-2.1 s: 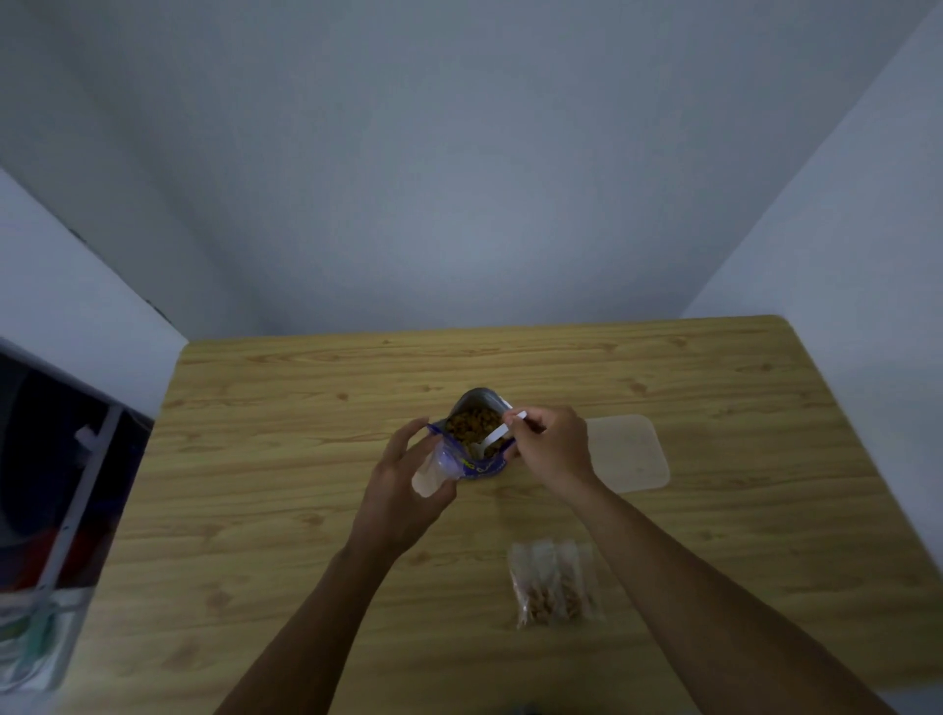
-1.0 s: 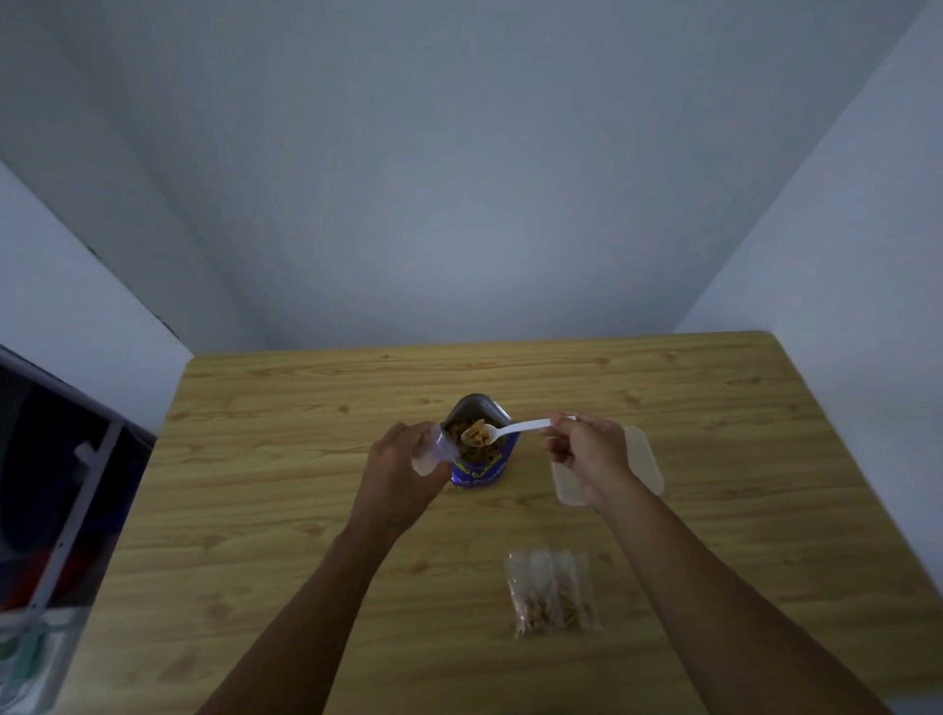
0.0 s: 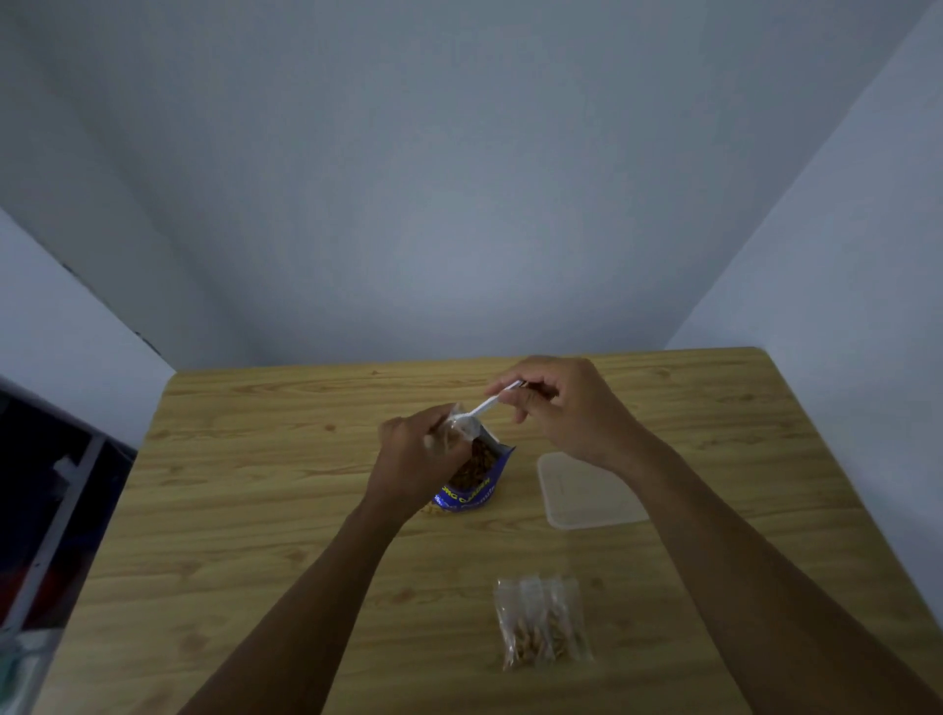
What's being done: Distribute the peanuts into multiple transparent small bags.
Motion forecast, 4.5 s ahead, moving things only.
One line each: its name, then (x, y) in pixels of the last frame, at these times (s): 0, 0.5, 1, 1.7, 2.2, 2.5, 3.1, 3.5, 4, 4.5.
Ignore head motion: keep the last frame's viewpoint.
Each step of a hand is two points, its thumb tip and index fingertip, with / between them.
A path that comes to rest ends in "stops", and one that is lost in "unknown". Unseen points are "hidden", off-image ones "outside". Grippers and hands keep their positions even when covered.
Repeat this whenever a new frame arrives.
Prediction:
white plastic spoon: (486, 404) (500, 421) (484, 440) (491, 459) (482, 461) (490, 453) (508, 416) (474, 416) (486, 459) (512, 463)
small clear peanut bag: (446, 435) (414, 450) (414, 474) (416, 476) (414, 476) (414, 469) (445, 448) (443, 441) (439, 480) (498, 512)
left hand: (467, 433)/(464, 417) (424, 456)/(419, 427) (426, 472)/(419, 455) (429, 489)/(429, 456) (425, 485)/(419, 447) (427, 477)/(415, 436) (456, 460)/(453, 440) (458, 445)/(457, 421) (457, 485)/(458, 459) (479, 491)/(484, 501)
right hand: (505, 392)/(490, 392) (520, 401)/(509, 397) (486, 430)/(477, 427) (505, 437)/(496, 440) (504, 441)/(495, 447) (523, 439)/(513, 444) (540, 395)/(532, 405) (495, 402)/(476, 402) (509, 442)/(507, 435) (497, 510)/(504, 516)

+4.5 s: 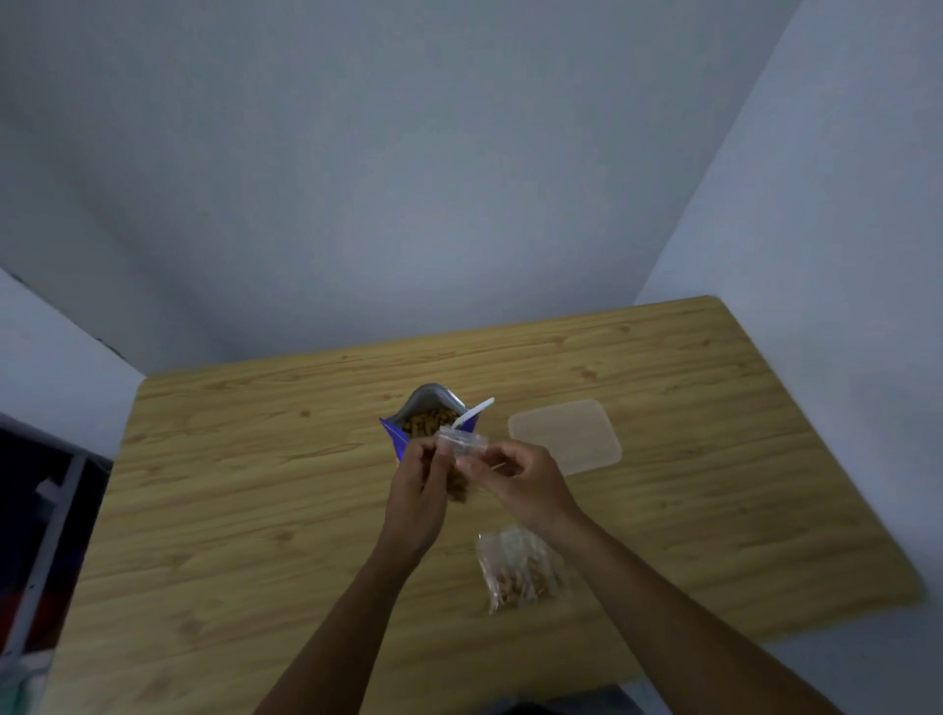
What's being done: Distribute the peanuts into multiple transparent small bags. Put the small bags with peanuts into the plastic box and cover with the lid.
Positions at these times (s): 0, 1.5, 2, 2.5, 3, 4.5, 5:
blue peanut pouch: (429, 422) (429, 422) (432, 432) (442, 422) (428, 426) (434, 446) (419, 452)
white plastic spoon: (471, 413) (471, 413) (463, 394) (505, 428) (472, 460) stops
small clear peanut bag: (460, 460) (538, 566) stops
left hand: (443, 446)/(451, 456) (394, 478)/(392, 466) (381, 438)/(390, 412) (390, 430)/(402, 408) (377, 427)/(388, 409) (409, 440)/(416, 440) (399, 435)/(399, 446)
right hand: (460, 460)/(469, 466) (502, 448)/(511, 432) (487, 389)/(480, 382) (528, 448)/(515, 445) (498, 478)/(497, 490) (473, 445)/(459, 437) (447, 445)/(434, 432)

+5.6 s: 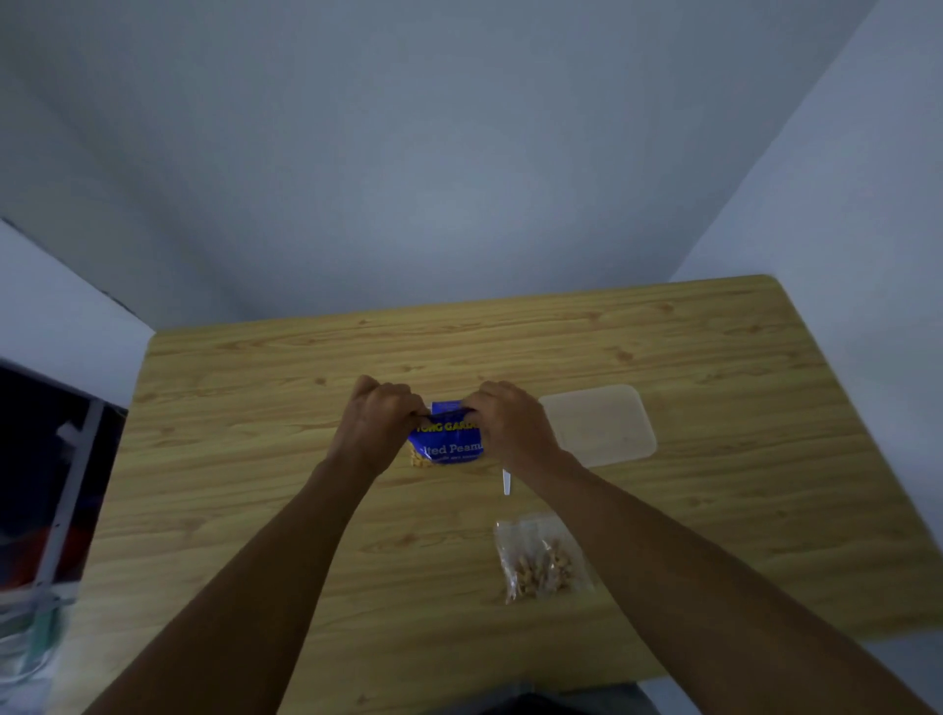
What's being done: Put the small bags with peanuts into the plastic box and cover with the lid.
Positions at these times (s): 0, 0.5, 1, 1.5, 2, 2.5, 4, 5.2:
blue peanut pouch: (446, 433) (428, 422) (450, 428) stops
small clear peanut bag: (556, 557) (556, 557) (556, 557) (556, 557) (562, 558) (579, 556) (632, 550) (671, 582)
small clear peanut bag: (516, 562) (516, 562) (516, 562) (516, 562) hidden hidden (546, 573) (577, 610)
left hand: (420, 423)/(419, 424) (516, 416)/(511, 419) (543, 460)/(546, 441) (529, 465)/(530, 446) (546, 538)/(543, 539) (562, 529)/(569, 535) (545, 547)/(525, 533) (566, 482)/(574, 495)
right hand: (482, 423)/(471, 416) (559, 440)/(574, 376) (609, 472)/(579, 385) (590, 472)/(576, 384) (563, 535)/(580, 527) (585, 525)/(587, 515) (629, 525)/(637, 529) (601, 502)/(611, 501)

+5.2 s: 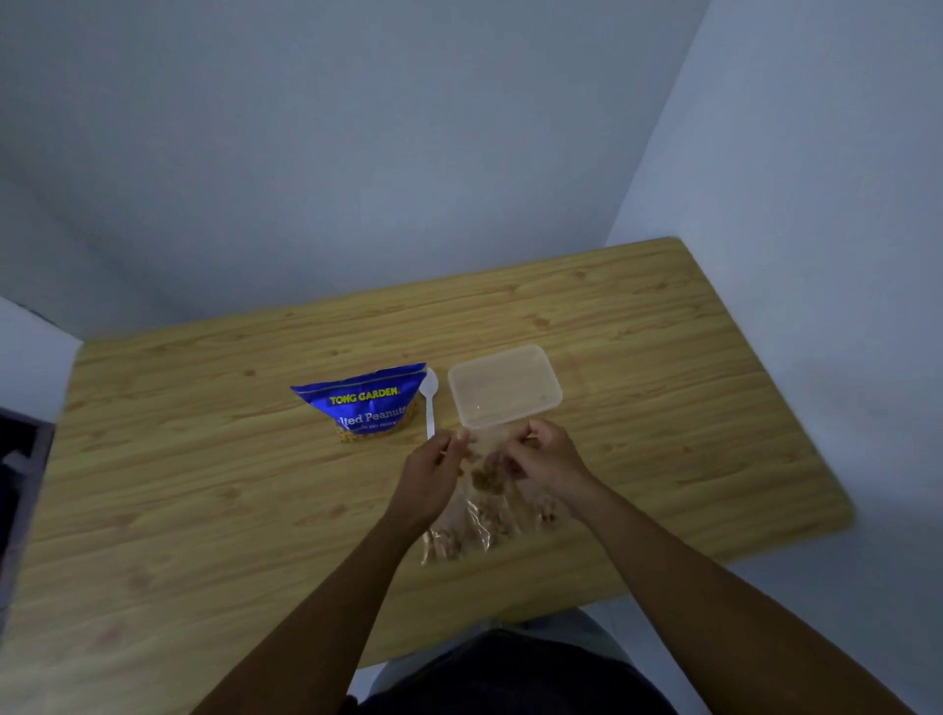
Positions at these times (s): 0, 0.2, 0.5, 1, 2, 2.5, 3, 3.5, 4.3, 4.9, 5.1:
small clear peanut bag: (488, 464) (488, 440) (485, 431) (483, 417) hidden hidden hidden hidden hidden hidden hidden
small clear peanut bag: (491, 517) (491, 517) (491, 517) (491, 517) (487, 510) (474, 491) (473, 446) (469, 434) (478, 440) (516, 488) (504, 490)
left hand: (463, 434)/(476, 447) (465, 416)/(467, 418) (464, 407)/(466, 413) (468, 401)/(472, 408) (458, 499)/(462, 494) (462, 482)/(459, 480) (452, 428)/(457, 434) (458, 414)/(460, 418) (464, 432)/(466, 438) (493, 492)/(491, 482) (467, 478)/(461, 469)
right hand: (502, 450)/(510, 448) (498, 420)/(510, 418) (479, 411)/(479, 405) (487, 404)/(493, 401) (510, 490)/(523, 487) (493, 476)/(499, 487) (468, 431)/(479, 411) (469, 413)/(472, 412) (496, 431)/(499, 439) (526, 474)/(522, 461) (511, 483)/(503, 483)

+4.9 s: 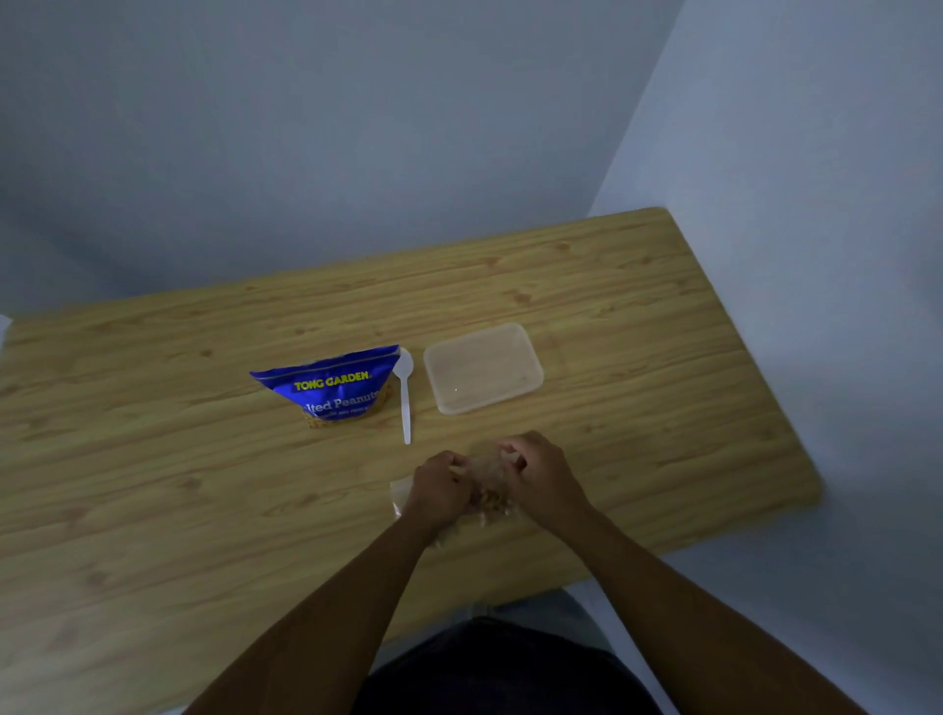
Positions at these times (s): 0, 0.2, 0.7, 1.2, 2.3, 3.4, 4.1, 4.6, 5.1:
small clear peanut bag: hidden hidden (418, 515) (426, 498) (449, 454) (490, 483) hidden hidden hidden
small clear peanut bag: (413, 506) (413, 506) (413, 506) (413, 506) (413, 506) (417, 516) (429, 468) (440, 449) (490, 474)
left hand: (469, 480)/(468, 470) (443, 466)/(436, 456) (396, 495)/(392, 500) (409, 490)/(409, 497) (433, 443)/(435, 449) (398, 492)/(401, 495) (422, 452)/(423, 455) (426, 441)/(426, 446) (470, 441)/(471, 448)
right hand: (504, 461)/(499, 447) (488, 471)/(480, 470) (432, 510)/(427, 520) (444, 489)/(441, 457) (449, 441)/(458, 436) (485, 461)/(491, 435) (439, 455)/(435, 454) (448, 443)/(461, 451) (499, 445)/(502, 454)

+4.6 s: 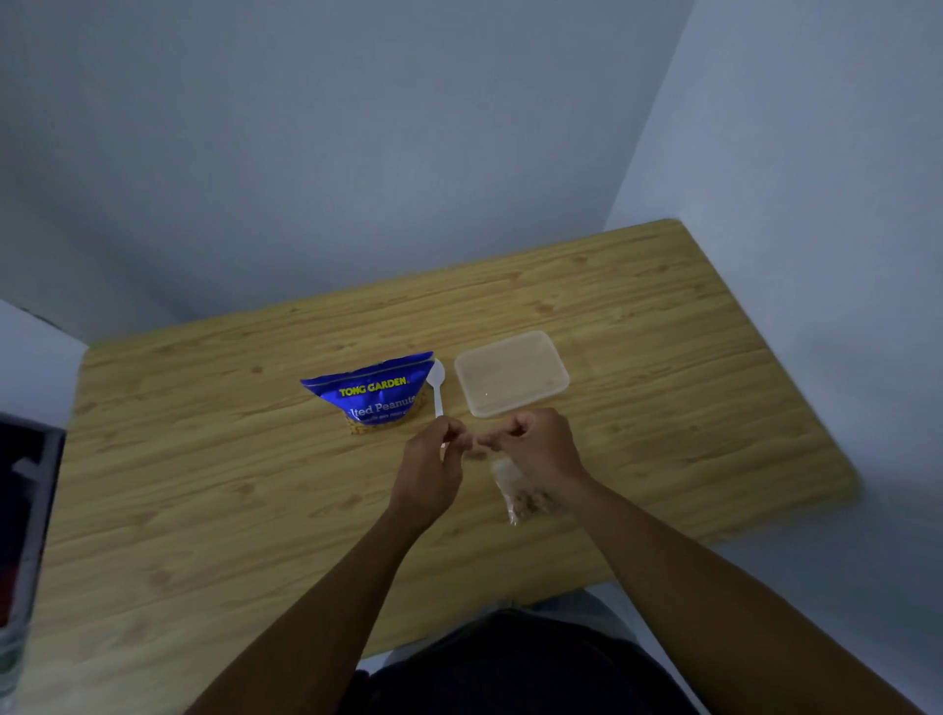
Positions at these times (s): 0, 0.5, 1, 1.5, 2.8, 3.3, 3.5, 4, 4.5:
translucent plastic lid: (511, 373) (511, 373) (511, 373) (510, 369) (617, 405) stops
small clear peanut bag: hidden hidden hidden hidden hidden hidden hidden (552, 398) (530, 371)
small clear peanut bag: (476, 445) (524, 470) (522, 486) (522, 486) (522, 486) (531, 485) (529, 480) (513, 410) (497, 378)
left hand: (463, 436)/(463, 441) (504, 437)/(505, 443) (465, 420)/(461, 411) (465, 392)/(460, 386) (514, 459)/(497, 447) (519, 455)/(510, 456) (518, 450)/(512, 452) (495, 383)/(500, 385) (478, 353)/(488, 356)
right hand: (484, 438)/(496, 446) (531, 442)/(535, 450) (555, 392)/(559, 371) (558, 378)/(561, 366) (624, 438)/(635, 462) (561, 454)/(571, 460) (564, 459)/(571, 463) (560, 372)/(550, 374) (529, 348)/(527, 356)

